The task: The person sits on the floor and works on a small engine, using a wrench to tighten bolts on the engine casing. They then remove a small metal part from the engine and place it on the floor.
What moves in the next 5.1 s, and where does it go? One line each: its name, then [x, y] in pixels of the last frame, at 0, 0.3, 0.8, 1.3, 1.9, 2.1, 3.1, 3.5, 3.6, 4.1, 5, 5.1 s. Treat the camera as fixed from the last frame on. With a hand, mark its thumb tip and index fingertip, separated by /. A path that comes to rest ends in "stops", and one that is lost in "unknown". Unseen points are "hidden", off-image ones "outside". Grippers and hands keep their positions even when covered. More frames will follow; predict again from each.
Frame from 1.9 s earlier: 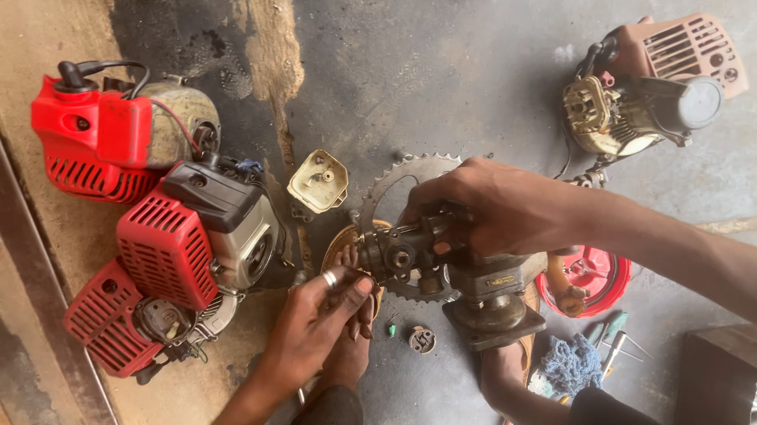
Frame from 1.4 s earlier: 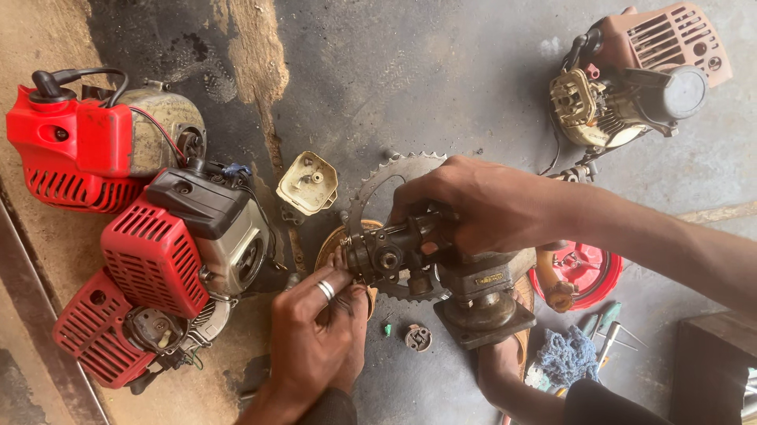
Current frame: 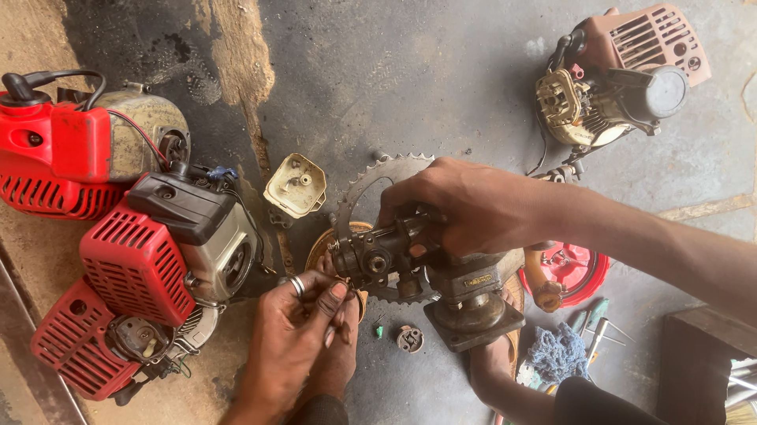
left hand: [343, 292]/[350, 296] [338, 293]/[337, 277] [341, 293]/[349, 291] [341, 298]/[338, 279] [344, 292]/[350, 290] [342, 298]/[345, 289] [343, 295]/[346, 293] [337, 299]/[345, 295] [341, 294]/[349, 295] stops

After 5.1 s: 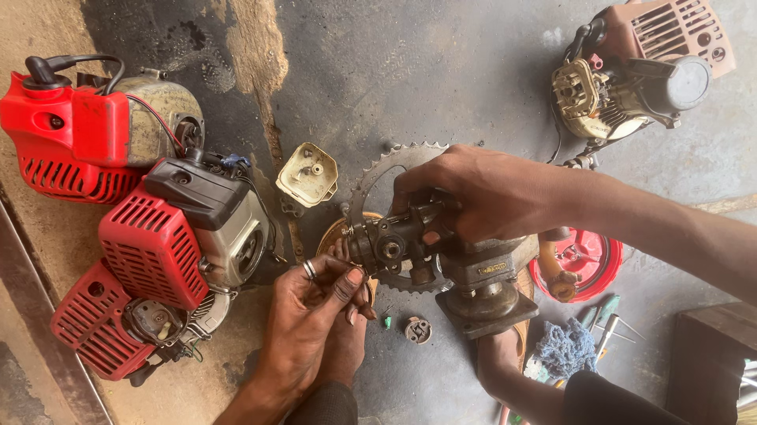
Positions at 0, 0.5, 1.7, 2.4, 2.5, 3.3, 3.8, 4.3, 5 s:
left hand: [356, 276]/[361, 279] [351, 276]/[351, 272] [347, 244]/[346, 232] [347, 242]/[343, 232] [347, 242]/[343, 234] [346, 245]/[347, 230] [344, 247]/[345, 229] [346, 247]/[348, 227] [344, 241]/[342, 229]

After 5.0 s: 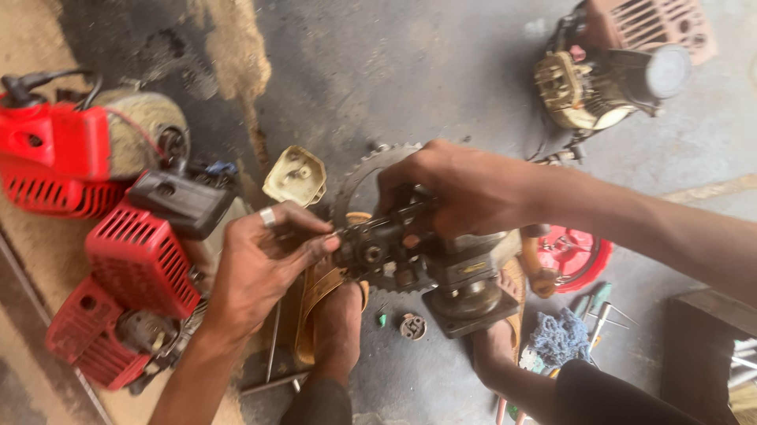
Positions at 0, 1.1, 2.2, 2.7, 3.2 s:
metal pump housing with sprocket: [447, 244] [458, 233] [403, 249] [386, 222] [491, 304]
T-handle socket wrench: [596, 332] [596, 332] [596, 332] [596, 332] [613, 408]
left hand: [329, 245]/[327, 233] [331, 247]/[335, 239] [336, 185]/[326, 178] [347, 143]/[326, 120] [485, 267]/[472, 207]
right hand: [413, 232]/[388, 220] [567, 149]/[530, 150] [553, 251]/[514, 242] [609, 390]/[615, 378] [587, 423]/[600, 414]

